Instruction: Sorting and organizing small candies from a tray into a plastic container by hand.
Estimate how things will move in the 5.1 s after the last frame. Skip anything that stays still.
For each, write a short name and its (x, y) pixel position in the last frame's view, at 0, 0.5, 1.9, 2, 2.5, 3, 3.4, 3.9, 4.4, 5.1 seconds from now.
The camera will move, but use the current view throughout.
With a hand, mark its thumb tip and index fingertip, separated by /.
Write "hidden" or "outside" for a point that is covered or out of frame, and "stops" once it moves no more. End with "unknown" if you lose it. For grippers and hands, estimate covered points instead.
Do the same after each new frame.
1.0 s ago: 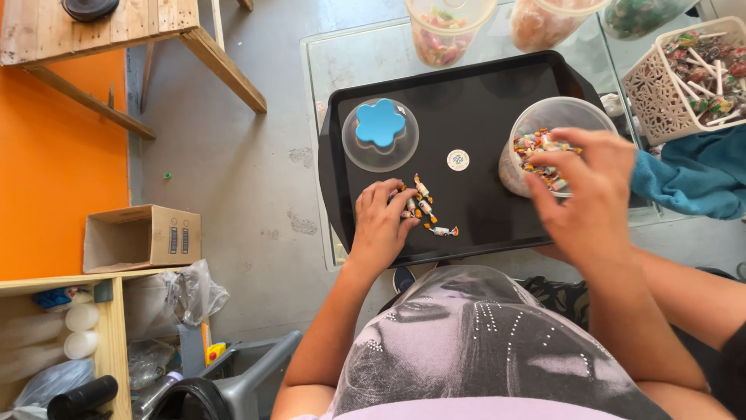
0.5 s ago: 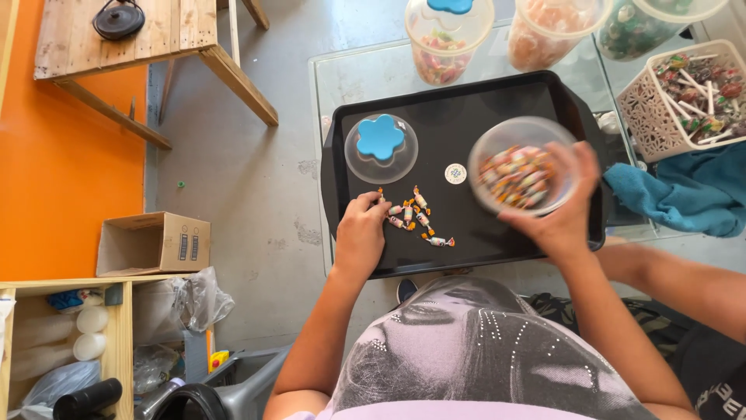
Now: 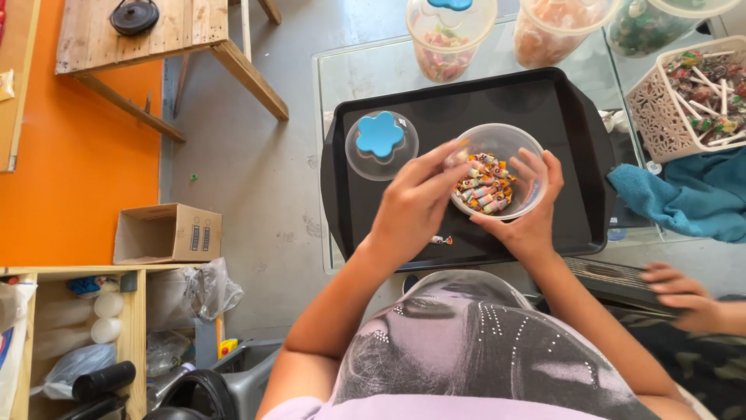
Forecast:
clear lid with blue flower knob: (381, 144) (381, 144) (381, 144) (381, 144) (381, 144) (381, 144) (381, 144) (381, 144) (381, 144) (363, 150)
teal cloth: (688, 198) (688, 198) (688, 198) (688, 198) (688, 198) (688, 198) (688, 198) (688, 198) (688, 198) (645, 167)
small wrapped candy with orange ends: (424, 215) (424, 215) (424, 215) (424, 215) (413, 197) hidden hidden hidden hidden hidden
small wrapped candy with orange ends: hidden hidden (401, 197) (431, 173) hidden hidden hidden hidden hidden hidden
left hand: (440, 180)/(462, 168) (420, 197)/(417, 185) (402, 203)/(400, 197) (426, 188)/(433, 173) (420, 198)/(417, 190) (439, 249)/(441, 234) (439, 173)/(460, 154) (387, 237)/(388, 236) (402, 152)/(395, 124) (331, 141)/(355, 113)
right hand: (466, 220)/(550, 153) (466, 223)/(552, 155) (471, 225)/(551, 156) (471, 225)/(550, 156) (470, 227)/(547, 156) (470, 227)/(548, 155) (470, 226)/(548, 155) (471, 227)/(547, 153) (492, 234)/(557, 153) (650, 216)/(675, 207)

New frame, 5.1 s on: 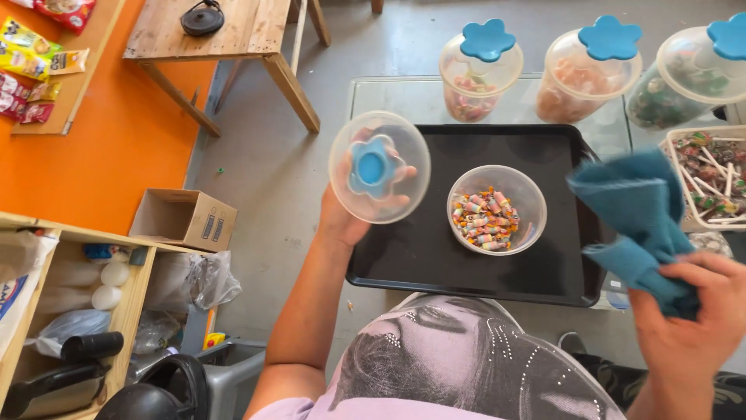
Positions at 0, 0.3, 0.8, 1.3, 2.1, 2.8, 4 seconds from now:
clear lid with blue flower knob: (379, 167) (425, 223) (406, 237) (357, 212) (358, 178) (376, 245) (422, 230)
teal cloth: (639, 228) (406, 204) (452, 252) (384, 236) (393, 241) (416, 196) (483, 264)
left hand: (350, 153)/(377, 132) (371, 195)/(395, 156) (408, 300)/(405, 229) (303, 224)/(341, 174) (362, 230)/(367, 197) (377, 298)/(409, 281) (439, 276)/(376, 187)
right hand: (637, 274)/(660, 269) (423, 245)/(407, 241) (443, 207)/(414, 210) (385, 281)/(383, 240) (384, 254)/(375, 243) (411, 235)/(390, 173) (481, 284)/(494, 199)

